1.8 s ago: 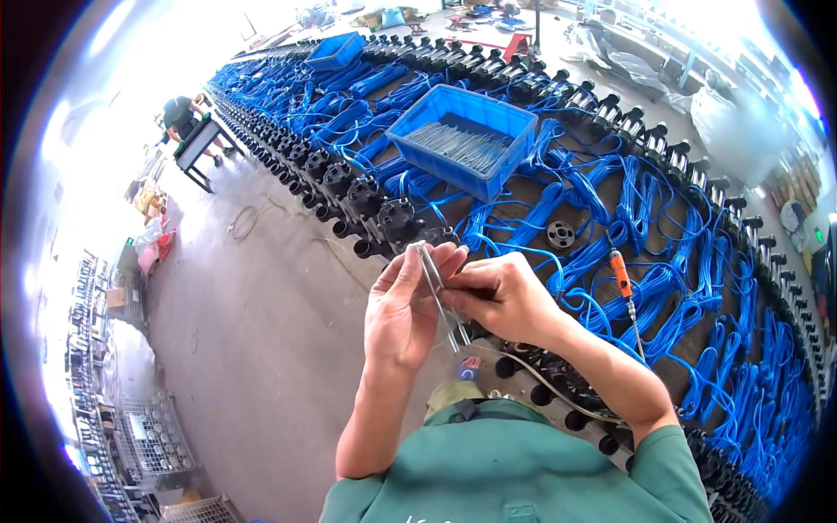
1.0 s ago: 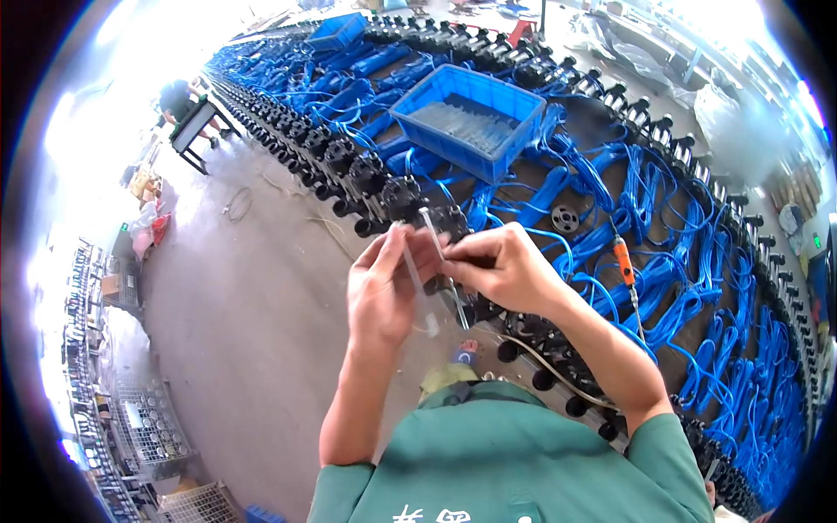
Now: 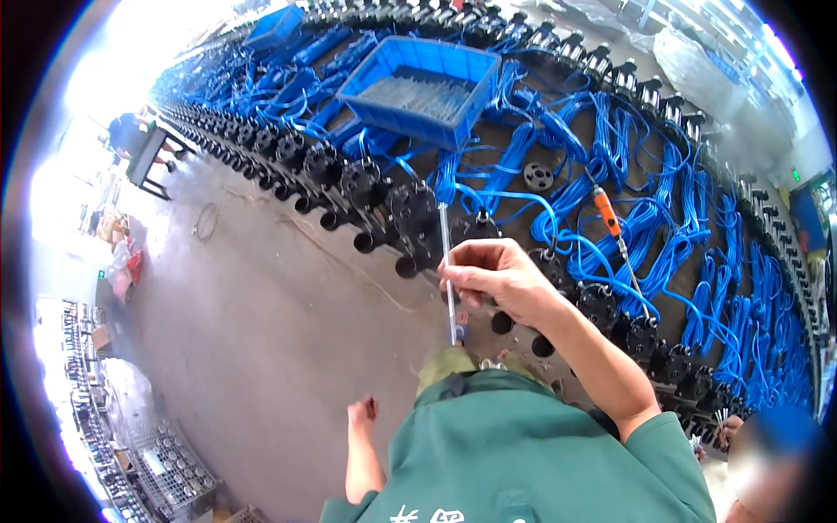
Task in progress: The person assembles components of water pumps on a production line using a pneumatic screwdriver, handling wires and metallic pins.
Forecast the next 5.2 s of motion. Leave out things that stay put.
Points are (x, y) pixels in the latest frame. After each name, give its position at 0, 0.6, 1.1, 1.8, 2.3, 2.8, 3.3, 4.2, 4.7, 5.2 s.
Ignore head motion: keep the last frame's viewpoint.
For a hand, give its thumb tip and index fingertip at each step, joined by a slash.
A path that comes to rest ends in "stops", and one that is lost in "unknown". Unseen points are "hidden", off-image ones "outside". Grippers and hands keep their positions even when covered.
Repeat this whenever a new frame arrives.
long metal bolt: (447, 275) (447, 401) (467, 364) (483, 334) hidden hidden hidden (417, 73) (365, 21) hidden
long metal bolt: hidden hidden hidden hidden hidden hidden hidden hidden (371, 73) (549, 204)
left hand: (368, 394)/(372, 397) (432, 395)/(430, 399) (453, 421)/(446, 424) (362, 358)/(363, 365) (410, 334)/(409, 338) (494, 331)/(494, 330) (328, 198)/(326, 201) (353, 50)/(361, 51) (349, 62)/(361, 65) (510, 171)/(514, 166)
right hand: (446, 279)/(441, 280) (448, 410)/(459, 408) (461, 429)/(469, 429) (497, 354)/(492, 367) (574, 383)/(567, 376) (656, 335)/(649, 326) (482, 86)/(482, 87) (434, 83)/(435, 82) (402, 77)/(404, 79) (579, 240)/(581, 234)

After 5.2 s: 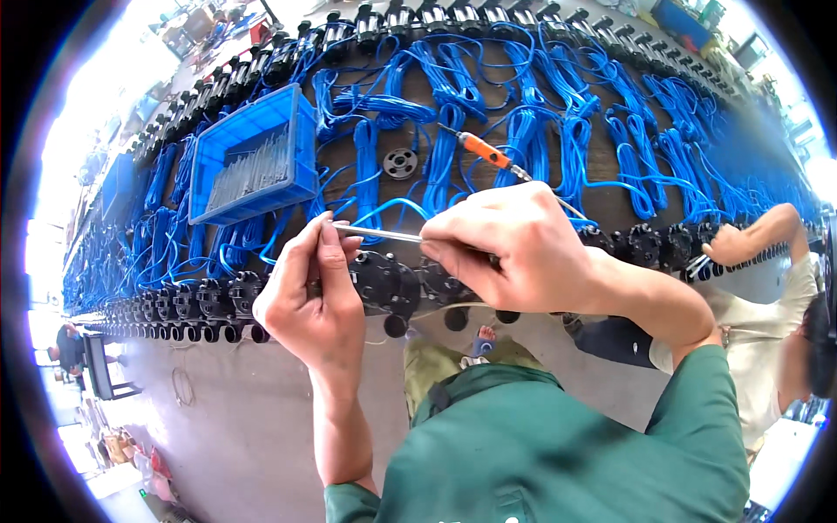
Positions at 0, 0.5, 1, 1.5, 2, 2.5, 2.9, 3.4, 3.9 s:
long metal bolt: (382, 234) (507, 172) (629, 216) (637, 254) (617, 235) (550, 193) (467, 219) (440, 236) hidden
left hand: (324, 230)/(328, 218) (365, 269)/(373, 268) (485, 182)/(486, 180) (527, 238)/(532, 233) (520, 244)/(521, 241) (507, 151)/(506, 161) (419, 191)/(424, 198) (401, 227)/(408, 233) (420, 245)/(431, 244)
right hand: (436, 250)/(435, 241) (550, 202)/(544, 202) (642, 243)/(634, 245) (647, 265)/(646, 264) (629, 250)/(631, 248) (585, 224)/(587, 216) (510, 247)/(512, 234) (473, 245)/(469, 243) (445, 241)/(447, 239)

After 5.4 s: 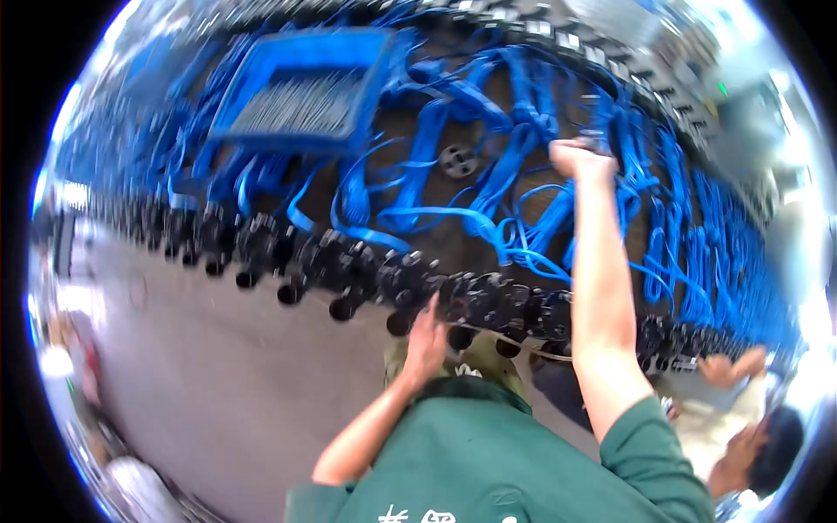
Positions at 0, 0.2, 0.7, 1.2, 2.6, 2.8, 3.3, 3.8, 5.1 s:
orange pneumatic screwdriver: (588, 146) (670, 185) (533, 289) (531, 259) (514, 248) (505, 246) (493, 278) (507, 276) (574, 327)
black water pump with blue cable: (487, 301) (509, 293) (505, 294) (505, 293) (505, 301) (508, 299) (510, 297) (502, 302) (490, 297)
left hand: (438, 326)/(436, 297) (447, 319)/(453, 288) (449, 318)/(461, 272) (449, 320)/(464, 272) (446, 304)/(452, 285) (446, 303)/(452, 285) (458, 295)/(457, 285) (451, 300)/(452, 287) (490, 326)/(449, 278)
right hand: (589, 148)/(592, 150) (683, 173)/(681, 144) (485, 271)/(488, 237) (483, 248)/(490, 220) (463, 264)/(456, 236) (459, 264)/(449, 237) (451, 284)/(440, 253) (464, 280)/(459, 252) (537, 321)/(542, 300)

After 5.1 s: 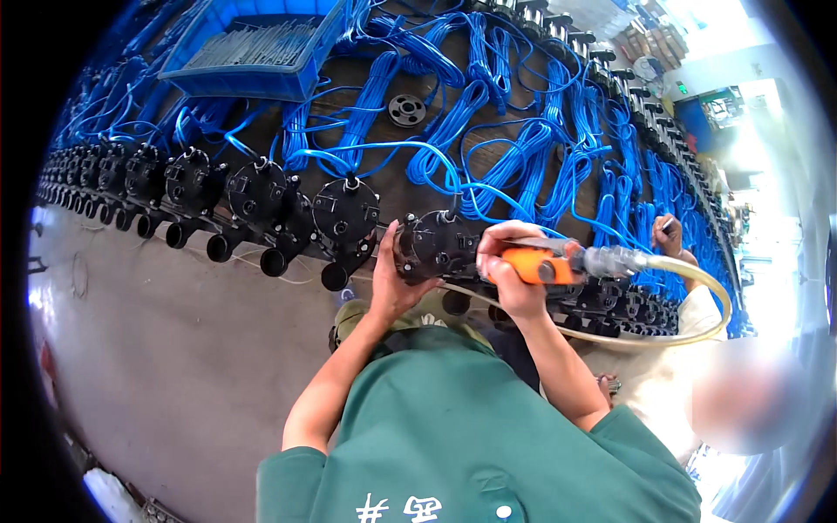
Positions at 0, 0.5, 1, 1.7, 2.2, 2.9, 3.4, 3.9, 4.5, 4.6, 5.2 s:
orange pneumatic screwdriver: (536, 265) (539, 199) (564, 242) (418, 247) (696, 364) (723, 373) (705, 348) (615, 302) (540, 280) (531, 275) (517, 263)
black water pump with blue cable: (437, 246) (417, 239) (417, 241) (416, 230) (408, 236) (413, 240) (401, 236) (408, 232) (406, 232) (404, 231) (450, 244)
left hand: (436, 279)/(393, 223) (433, 269)/(387, 227) (430, 268)/(384, 227) (413, 273)/(390, 248) (441, 302)/(431, 282) (462, 292)/(451, 284) (444, 281)/(438, 264) (442, 275)/(441, 267) (439, 286)/(444, 275) (438, 285)/(442, 277) (438, 289)/(437, 284)
right hand: (494, 257)/(501, 231) (491, 201)/(495, 177) (501, 230)/(505, 188) (394, 266)/(386, 237) (671, 360)/(700, 324) (708, 366)/(734, 338) (686, 343)/(713, 316) (571, 292)/(580, 264) (506, 275)/(506, 256) (501, 273)/(502, 254) (491, 274)/(489, 252)

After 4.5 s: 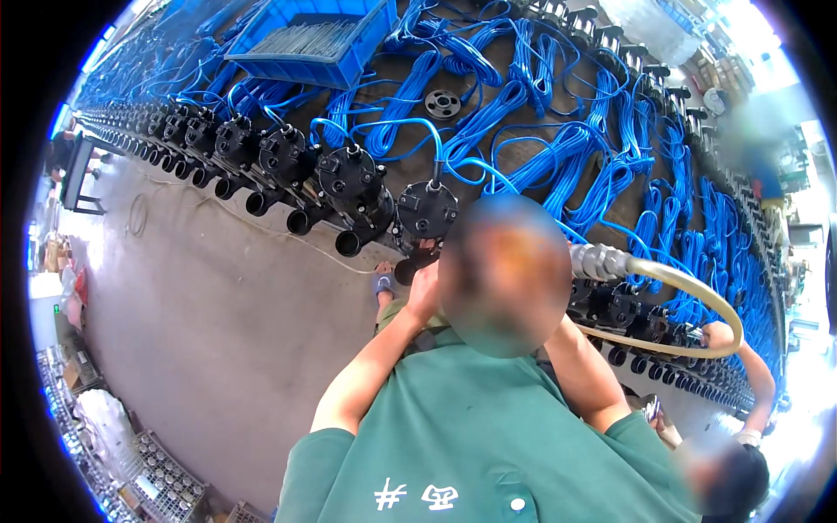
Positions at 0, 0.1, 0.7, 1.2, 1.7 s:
orange pneumatic screwdriver: (521, 259) (513, 252) (500, 238) (621, 292) (623, 240)
black water pump with blue cable: (426, 214) (424, 213) (460, 228) (499, 244) (499, 244)
left hand: (453, 273)/(459, 263) (452, 272)/(456, 266) (445, 272)/(446, 268) (491, 198)/(498, 199) (491, 254)/(499, 263)
right hand: (485, 248)/(483, 225) (482, 247)/(481, 224) (469, 245)/(466, 220) (581, 270)/(593, 250) (594, 227)/(614, 220)

